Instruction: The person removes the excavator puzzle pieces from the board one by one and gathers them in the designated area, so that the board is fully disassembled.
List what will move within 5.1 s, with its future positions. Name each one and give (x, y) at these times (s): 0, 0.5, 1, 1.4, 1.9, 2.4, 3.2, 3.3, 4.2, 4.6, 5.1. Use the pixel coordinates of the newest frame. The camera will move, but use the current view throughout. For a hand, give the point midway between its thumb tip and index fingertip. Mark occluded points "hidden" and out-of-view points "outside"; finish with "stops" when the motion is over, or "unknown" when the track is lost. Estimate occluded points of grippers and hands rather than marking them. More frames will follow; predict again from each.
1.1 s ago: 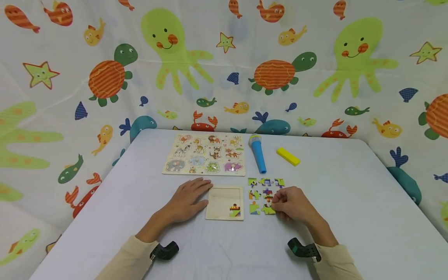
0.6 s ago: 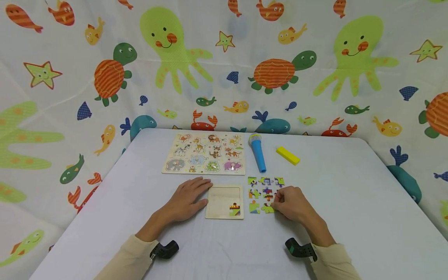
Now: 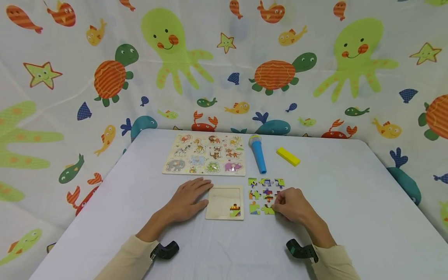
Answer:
green and orange jigsaw piece: (235, 210) (235, 210) (235, 210) (235, 210) (235, 210) (235, 210) (234, 211) (234, 211) (234, 210) (237, 204) (255, 192)
right hand: (271, 209) (268, 212) (269, 213) (266, 211) (244, 208) (228, 213) (228, 213) (228, 213) (230, 207) (234, 200) (252, 190)

